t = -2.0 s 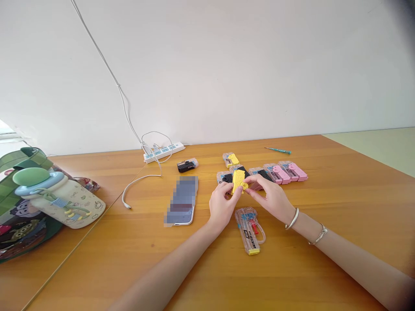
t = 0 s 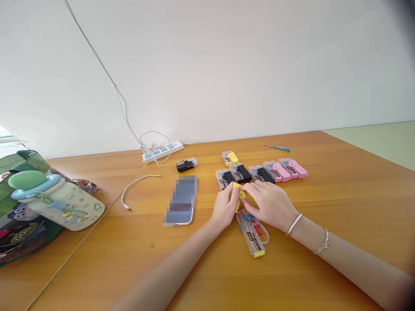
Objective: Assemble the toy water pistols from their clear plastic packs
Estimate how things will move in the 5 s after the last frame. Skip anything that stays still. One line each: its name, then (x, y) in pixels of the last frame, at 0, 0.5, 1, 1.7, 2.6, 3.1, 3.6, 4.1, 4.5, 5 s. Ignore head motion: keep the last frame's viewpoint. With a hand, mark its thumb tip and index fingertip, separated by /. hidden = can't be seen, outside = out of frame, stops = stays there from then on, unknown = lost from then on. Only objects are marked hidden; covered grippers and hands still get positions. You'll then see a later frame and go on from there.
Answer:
left hand: (238, 186)/(241, 197) (240, 191)/(239, 202) (242, 191)/(241, 203) (241, 193)/(240, 206) (234, 183)/(240, 192) (236, 184)/(240, 195) (237, 184)/(242, 192) (239, 185)/(243, 189) (239, 187)/(245, 184) (239, 186)/(243, 180)
right hand: (246, 195)/(245, 194) (248, 199)/(248, 199) (248, 201)/(248, 197) (250, 199)/(250, 203) (246, 190)/(245, 191) (244, 193)/(240, 192) (244, 192)/(241, 194) (242, 192)/(245, 192) (242, 191)/(242, 198) (242, 190)/(242, 192)

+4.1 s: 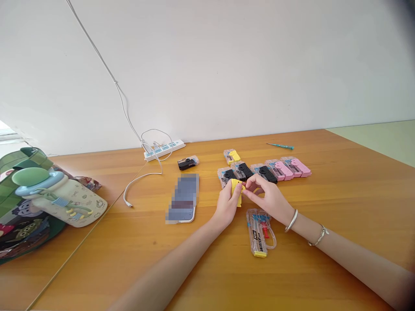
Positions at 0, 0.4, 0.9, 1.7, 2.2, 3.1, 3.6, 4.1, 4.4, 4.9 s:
yellow pistol grip: (237, 191) (237, 190) (238, 189) (243, 182) (263, 177) (267, 174) (262, 177) (254, 187) (258, 186) (251, 183)
clear water pistol body: (259, 232) (259, 232) (259, 232) (259, 232) (259, 232) (249, 234) (246, 215) (239, 202) (238, 197) (233, 197)
left hand: (241, 183)/(245, 187) (242, 185)/(247, 183) (241, 185)/(246, 178) (243, 185)/(243, 175) (262, 204)/(256, 176) (259, 226)/(260, 214) (254, 203)/(249, 187) (241, 188)/(236, 179) (244, 190)/(238, 175) (229, 182)/(227, 177)
right hand: (245, 190)/(248, 190) (244, 189)/(244, 197) (245, 188)/(245, 190) (245, 189)/(246, 176) (250, 182)/(252, 179) (253, 178)/(257, 179) (247, 181)/(252, 180) (238, 196)/(243, 187) (242, 191)/(248, 185) (250, 181)/(242, 177)

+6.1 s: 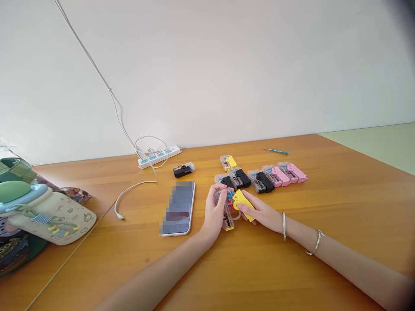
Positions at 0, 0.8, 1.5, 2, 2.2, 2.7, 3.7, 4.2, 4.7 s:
yellow pistol grip: (244, 205) (243, 212) (244, 210) (246, 207) (246, 210) (243, 212) (247, 153) stops
clear water pistol body: (229, 211) (229, 215) (230, 213) (232, 209) (235, 209) (234, 209) (242, 154) (237, 160) (241, 160)
left hand: (226, 188)/(226, 189) (233, 195)/(234, 195) (231, 192)/(233, 192) (234, 196)/(233, 183) (233, 198)/(233, 185) (231, 198)/(231, 187) (241, 211)/(253, 211) (244, 216)/(257, 219) (246, 220)/(257, 222)
right hand: (235, 204)/(237, 206) (237, 210)/(227, 203) (236, 204)/(234, 207) (241, 197)/(231, 196) (243, 199)/(230, 191) (241, 206)/(230, 194) (249, 151)/(250, 151) (243, 147)/(245, 145) unknown

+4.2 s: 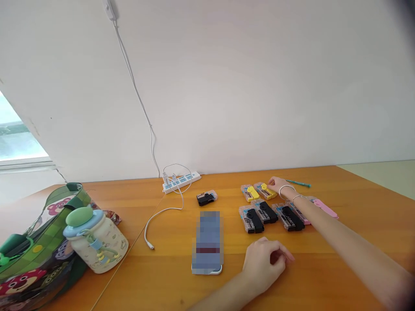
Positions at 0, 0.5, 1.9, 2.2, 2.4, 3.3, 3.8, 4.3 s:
yellow pistol grip: (253, 192) hidden hidden (280, 239) (280, 247) (292, 249) (288, 239) (288, 229)
clear water pistol body: (246, 194) hidden hidden (272, 242) (271, 249) (278, 263) (277, 257) (285, 250)

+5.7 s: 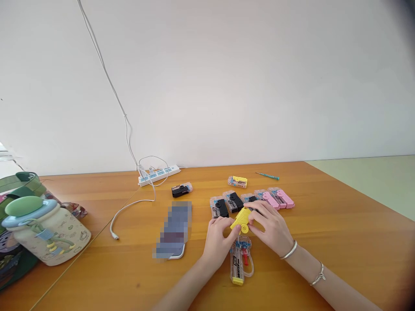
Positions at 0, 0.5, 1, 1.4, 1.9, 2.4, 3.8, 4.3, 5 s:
yellow pistol grip: (242, 219) (236, 219) (237, 220) (237, 214) (236, 222) (238, 231) stops
left hand: (239, 223)/(240, 231) (237, 225)/(234, 239) (237, 226)/(234, 240) (237, 225)/(242, 222) (236, 217)/(244, 216) (237, 227)/(233, 239) (236, 224)/(231, 236) (237, 223)/(235, 234) (237, 223)/(235, 238)
right hand: (252, 219)/(251, 225) (244, 226)/(246, 231) (245, 227)/(246, 230) (245, 222)/(245, 221) (250, 220)/(243, 220) (247, 226)/(245, 225) (246, 225)/(237, 213) (243, 225)/(236, 216) (243, 221)/(245, 223)

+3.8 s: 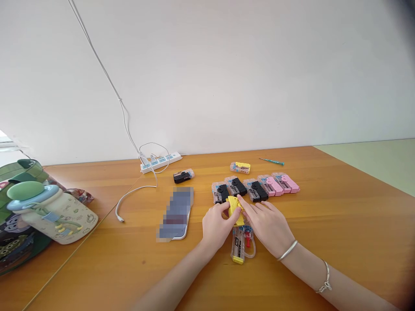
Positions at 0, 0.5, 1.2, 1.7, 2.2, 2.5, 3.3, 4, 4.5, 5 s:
yellow pistol grip: (236, 210) (236, 211) (237, 212) (237, 212) (235, 211) (236, 211) (240, 203) stops
left hand: (238, 207)/(233, 219) (238, 206)/(237, 217) (239, 206)/(236, 221) (240, 207)/(238, 220) (240, 210)/(235, 222) (239, 209)/(235, 222) (239, 212)/(246, 207) (240, 211)/(245, 208) (239, 213)/(244, 214) (236, 207)/(244, 210)
right hand: (248, 208)/(239, 197) (245, 208)/(238, 199) (245, 204)/(247, 207) (244, 206)/(245, 206) (243, 207)/(244, 212) (243, 208)/(245, 213) (248, 202)/(244, 200) (247, 209)/(247, 208) (245, 212)/(247, 214) (252, 203)/(246, 203)

